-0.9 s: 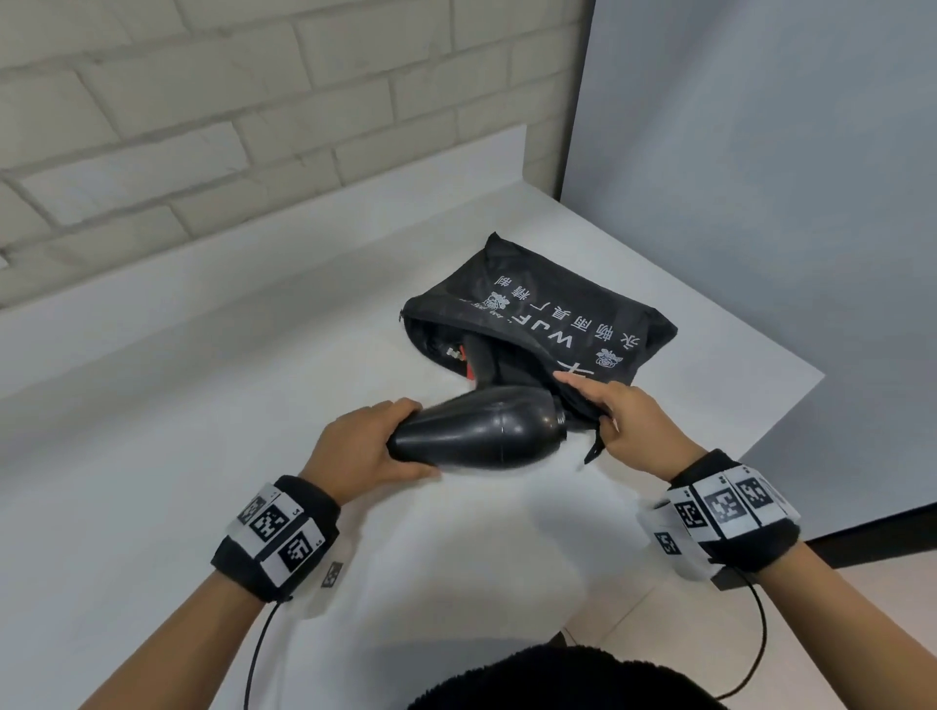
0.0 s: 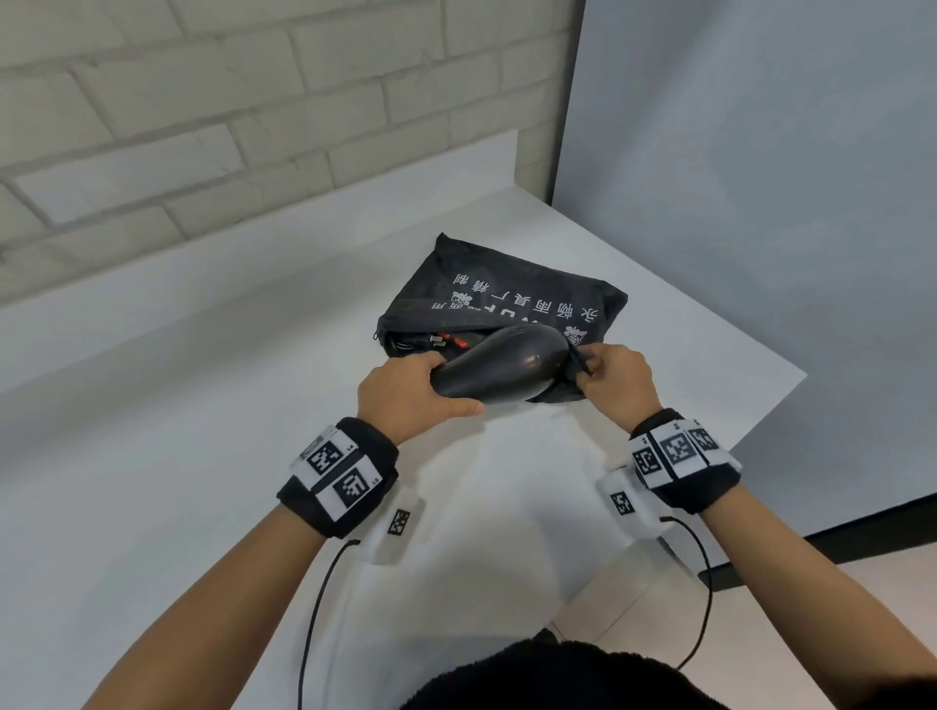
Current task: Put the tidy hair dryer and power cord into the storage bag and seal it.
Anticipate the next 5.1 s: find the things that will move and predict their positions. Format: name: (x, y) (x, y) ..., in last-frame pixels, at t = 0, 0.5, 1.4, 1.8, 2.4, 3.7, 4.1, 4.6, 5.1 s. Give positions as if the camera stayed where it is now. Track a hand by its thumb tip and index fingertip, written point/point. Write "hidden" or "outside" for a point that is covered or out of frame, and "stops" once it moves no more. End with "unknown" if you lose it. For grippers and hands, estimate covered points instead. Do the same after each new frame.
black hair dryer: (507, 363) (501, 348) (529, 367) (552, 370) hidden hidden hidden hidden hidden
black storage bag with white lettering: (502, 303) (483, 299) (487, 304) (499, 304) (496, 299) (506, 311) (510, 316) (495, 321) (484, 320)
left hand: (483, 398)/(450, 377) (480, 373)/(471, 371) (554, 362)/(527, 341) (561, 391)/(528, 382) (565, 360)/(542, 364) (446, 387)/(444, 401) (458, 392)/(454, 402) (404, 401)/(403, 407) (389, 393)/(383, 398)
right hand: (584, 374)/(574, 354) (576, 375)/(580, 361) (578, 373)/(557, 345) (605, 353)/(586, 330) (623, 343)/(608, 328) (441, 409)/(459, 416) (462, 415)/(466, 421) (555, 372)/(560, 386) (622, 366)/(622, 379)

